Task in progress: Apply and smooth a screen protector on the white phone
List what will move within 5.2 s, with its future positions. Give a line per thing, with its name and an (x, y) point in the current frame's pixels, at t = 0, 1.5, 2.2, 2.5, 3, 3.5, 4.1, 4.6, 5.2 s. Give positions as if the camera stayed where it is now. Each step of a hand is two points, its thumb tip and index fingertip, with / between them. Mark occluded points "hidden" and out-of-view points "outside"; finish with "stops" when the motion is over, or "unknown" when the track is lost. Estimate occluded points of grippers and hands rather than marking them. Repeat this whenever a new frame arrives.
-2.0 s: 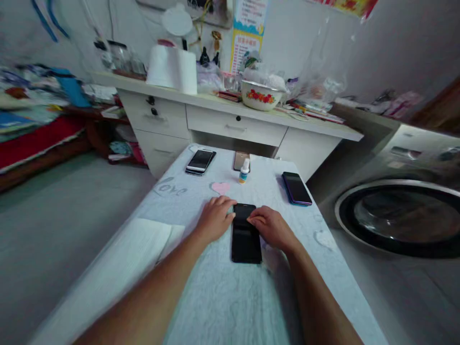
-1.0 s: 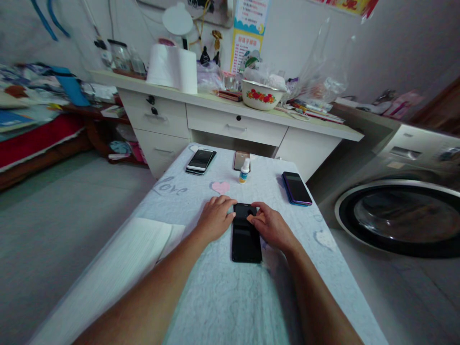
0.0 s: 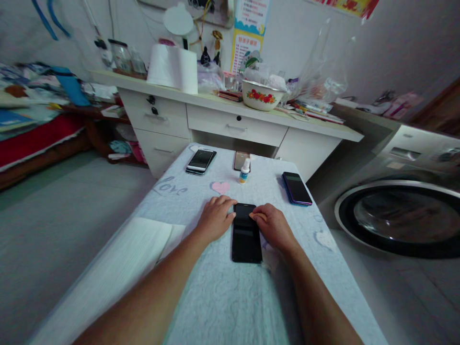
right hand: (254, 215)/(252, 215) (252, 215)/(252, 216) (248, 216)/(244, 218) (248, 213)/(247, 215) (254, 206)/(253, 209) (246, 202)/(244, 206) (239, 204)/(236, 208) (239, 206)/(236, 210) (246, 205)/(243, 207)

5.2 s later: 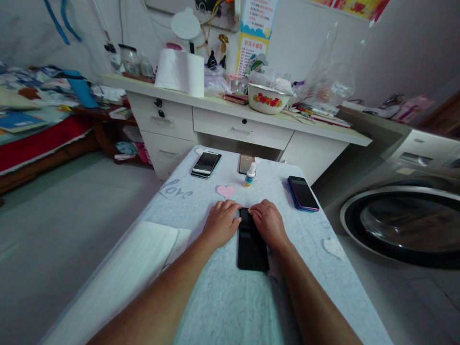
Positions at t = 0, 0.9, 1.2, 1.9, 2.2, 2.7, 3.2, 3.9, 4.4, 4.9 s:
large black smartphone: (252, 240) (251, 242) (249, 240) (251, 236) (253, 238) (253, 238) (254, 239) (257, 237) (260, 238) (270, 233)
left hand: (239, 219)/(243, 209) (239, 219)/(244, 208) (239, 219)/(243, 209) (240, 218)/(244, 209) (239, 218)/(244, 209) (236, 217)/(237, 220) (238, 223)/(242, 224) (249, 223)/(252, 215) (252, 224)/(254, 218) (260, 217)/(258, 212)
right hand: (252, 210)/(249, 212) (245, 229)/(241, 235) (245, 240)/(239, 246) (253, 259)/(245, 268) (251, 240)/(246, 245) (269, 220)/(266, 223) (268, 224)/(266, 229) (270, 224)/(266, 229) (269, 224)/(267, 229) (277, 218)/(277, 223)

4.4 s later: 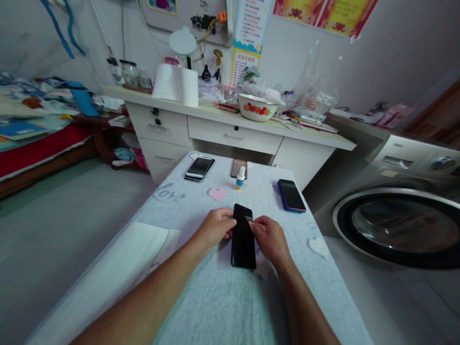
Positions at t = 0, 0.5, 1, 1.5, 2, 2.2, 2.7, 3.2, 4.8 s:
large black smartphone: (243, 236) (250, 230) (285, 235) (304, 242) stops
left hand: (236, 223)/(239, 218) (244, 216)/(243, 212) (274, 221)/(276, 218) (295, 231)/(295, 225) (302, 239)/(301, 235) (304, 239)/(303, 237) (295, 245)/(295, 233) (231, 200)/(229, 191) (209, 175)/(194, 169)
right hand: (254, 223)/(252, 228) (259, 217)/(260, 222) (293, 221)/(291, 226) (313, 227)/(313, 231) (316, 228)/(314, 231) (314, 228)/(312, 231) (315, 222)/(311, 224) (256, 222)/(253, 224) (254, 224)/(252, 225)

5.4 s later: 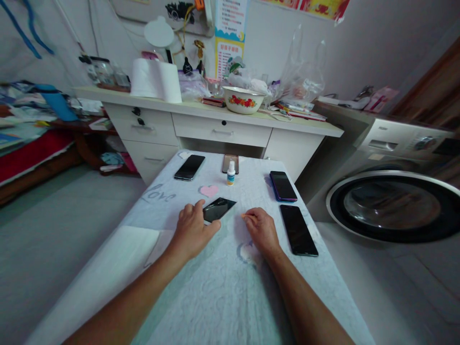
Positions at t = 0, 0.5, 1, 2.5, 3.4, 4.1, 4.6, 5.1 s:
white smartphone: (216, 211) (233, 234) (236, 236) stops
small white spray bottle: (231, 173) (231, 173) (231, 173) (240, 210) (243, 216) (241, 213) (232, 203) (231, 203)
small orange cleaning cloth: (244, 217) (246, 215) hidden (246, 220) (250, 219) (255, 215) hidden hidden
clear bottle cap: hidden hidden hidden (252, 202) (249, 211) (258, 203) (262, 209) (263, 210)
left hand: (215, 220)/(204, 203) (238, 254)/(226, 224) (239, 244)/(228, 222) (240, 214)/(246, 206) (241, 221)/(247, 212) (241, 218)/(246, 208) (233, 206)/(237, 197) (234, 206)/(236, 192)
right hand: (247, 217)/(244, 218) (248, 213)/(246, 216) (248, 214)/(244, 215) (247, 209)/(247, 203) (253, 206)/(251, 209) (260, 202)/(257, 206) (259, 210)/(260, 207) (261, 211)/(261, 208)

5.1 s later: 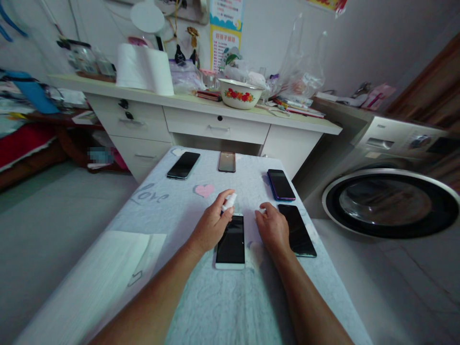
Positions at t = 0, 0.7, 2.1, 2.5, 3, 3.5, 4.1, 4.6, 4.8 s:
small white spray bottle: (228, 204) (227, 204) (233, 217) stops
left hand: (231, 209)/(233, 194) (231, 212)/(230, 190) (230, 224)/(244, 202) (230, 226)/(245, 206) stops
right hand: (259, 213)/(259, 208) (259, 211)/(256, 202) (249, 212)/(249, 214) stops

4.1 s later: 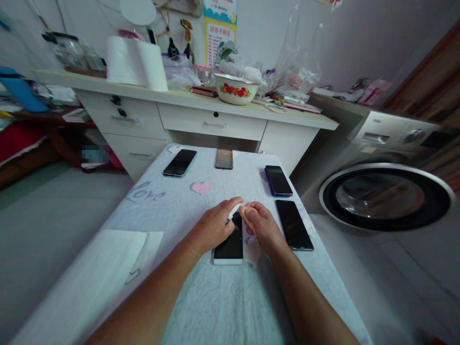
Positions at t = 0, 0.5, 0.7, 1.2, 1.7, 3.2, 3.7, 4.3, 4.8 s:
left hand: (229, 222)/(243, 202) (228, 222)/(242, 201) (227, 223)/(242, 204) (227, 219)/(241, 199) (228, 219)/(242, 200) (228, 220)/(243, 201) (228, 220)/(242, 200) (228, 219)/(242, 197) (227, 217)/(238, 194)

